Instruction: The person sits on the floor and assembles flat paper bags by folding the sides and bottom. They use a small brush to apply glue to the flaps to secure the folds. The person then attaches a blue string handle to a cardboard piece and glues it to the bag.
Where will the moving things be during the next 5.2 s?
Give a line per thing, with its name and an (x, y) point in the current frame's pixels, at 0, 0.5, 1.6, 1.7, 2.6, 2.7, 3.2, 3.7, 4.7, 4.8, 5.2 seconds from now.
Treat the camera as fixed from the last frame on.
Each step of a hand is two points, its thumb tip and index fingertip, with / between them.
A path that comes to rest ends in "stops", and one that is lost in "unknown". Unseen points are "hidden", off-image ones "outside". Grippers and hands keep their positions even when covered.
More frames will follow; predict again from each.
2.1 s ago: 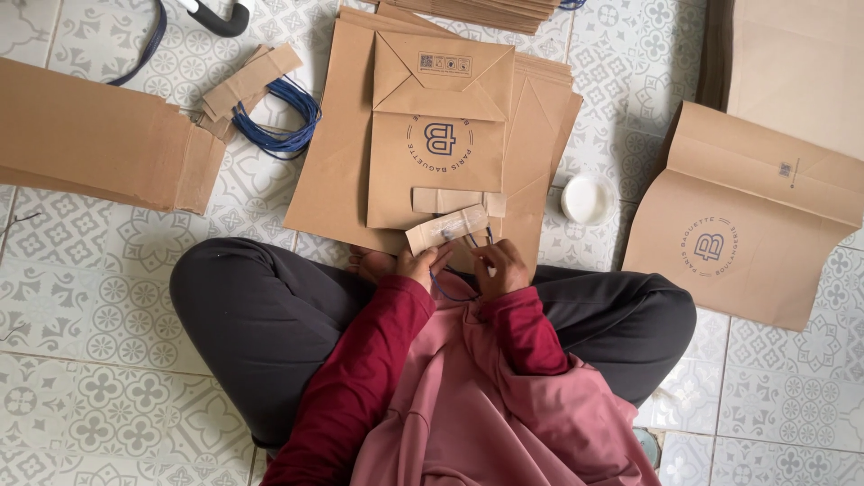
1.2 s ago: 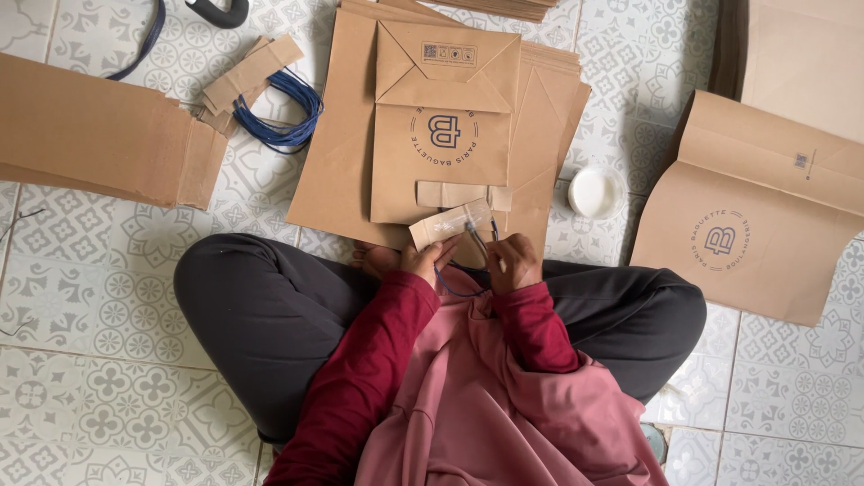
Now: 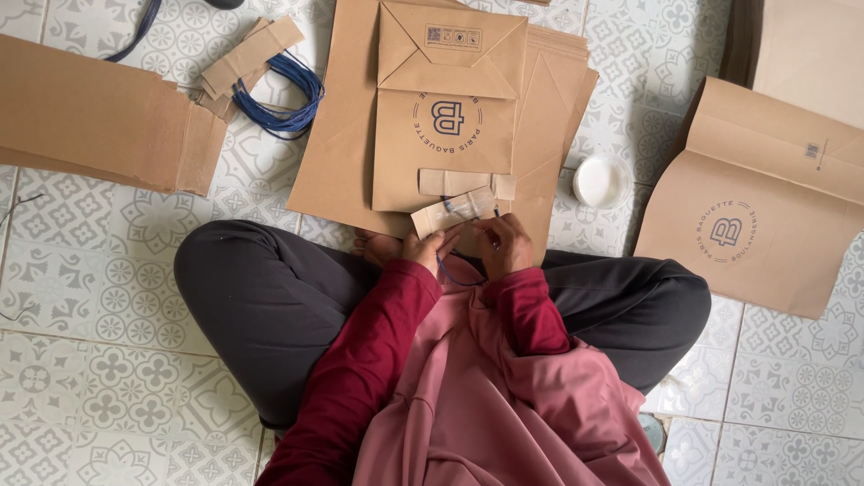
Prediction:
small thin glue brush: (473, 224) (455, 233) (477, 221) (484, 219) (487, 221) (491, 219) (483, 219) (447, 237) (443, 240) (451, 240) (451, 243)
cardboard strip with blue string handle: (454, 212) (454, 213) (455, 212) (456, 212) (455, 213) (456, 213) (458, 214) (463, 212) (464, 216) stops
left hand: (448, 230)/(437, 219) (449, 227)/(436, 214) (454, 230)/(442, 215) (460, 234)/(447, 213) (459, 237)/(450, 212) (461, 237)/(452, 211) (464, 235)/(458, 206) (465, 241)/(454, 221) (465, 240)/(458, 219) stops
right hand: (476, 231)/(475, 227) (462, 242)/(463, 238) (494, 230)/(490, 227) (504, 226)/(501, 223) (507, 222)/(505, 224) (508, 223)/(506, 223) (496, 227)/(494, 226) (465, 241)/(461, 240) (465, 240)/(461, 240) (477, 235)/(471, 236) (478, 234)/(469, 237)

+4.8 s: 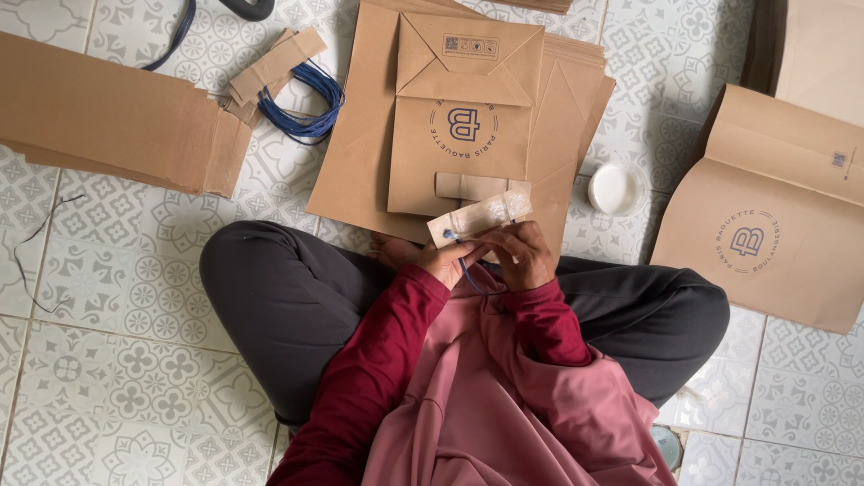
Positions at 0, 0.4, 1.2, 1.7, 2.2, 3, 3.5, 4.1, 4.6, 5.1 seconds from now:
small thin glue brush: (464, 240) (463, 244) (469, 243) (480, 234) (524, 214) (629, 193) stops
cardboard strip with blue string handle: (479, 219) (483, 221) (483, 221) (485, 219) (482, 219) (486, 218) (660, 190) (507, 193) (570, 182) (585, 183)
cardboard strip with blue string handle: (481, 186) (481, 186) (481, 186) (481, 186) (481, 186) (481, 186) (464, 165) (424, 138) stops
left hand: (481, 243)/(473, 222) (483, 247)/(477, 223) (481, 249)/(477, 223) (481, 248)/(478, 221) (482, 245)/(479, 215) (481, 250)/(487, 216) (475, 212)/(461, 209) (494, 233)/(506, 229) (457, 231)/(452, 209) (447, 202)/(446, 189)
right hand: (490, 238)/(484, 238) (491, 236)/(483, 238) (497, 234)/(489, 240) (503, 230)/(498, 232) (538, 221)/(536, 217) (525, 248)/(520, 243) (637, 246)/(639, 247) (538, 249)/(553, 233) (579, 231)/(586, 235) (599, 231)/(602, 228)

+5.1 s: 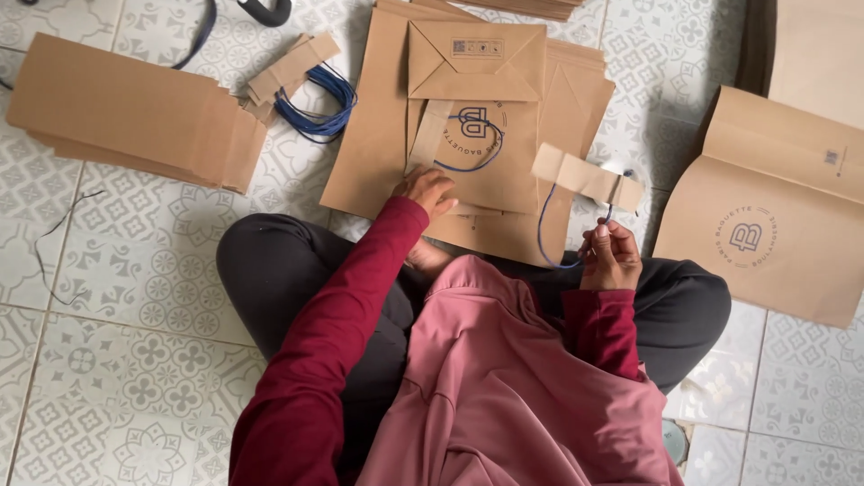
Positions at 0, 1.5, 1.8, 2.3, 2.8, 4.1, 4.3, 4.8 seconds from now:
cardboard strip with blue string handle: (587, 178) (484, 206) (485, 207) stops
left hand: (452, 200)/(452, 188) (464, 189)/(470, 190) (465, 195)/(472, 194) (465, 195)/(475, 193) (457, 201)/(474, 206) (453, 219)/(460, 210) stops
right hand: (601, 224)/(604, 221) (515, 228)/(515, 221) stops

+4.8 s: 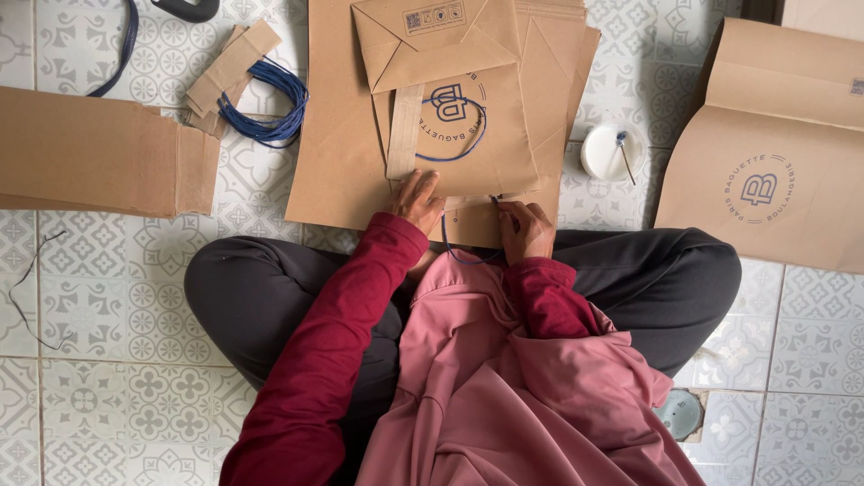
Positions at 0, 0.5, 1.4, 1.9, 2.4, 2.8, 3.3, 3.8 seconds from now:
right hand: (505, 213)/(500, 206) (503, 213)/(500, 205) (502, 212)/(499, 206) (503, 213)/(499, 207) (503, 214)/(498, 207) (503, 214)/(497, 208) (501, 213)/(498, 206) (455, 210)/(462, 176)

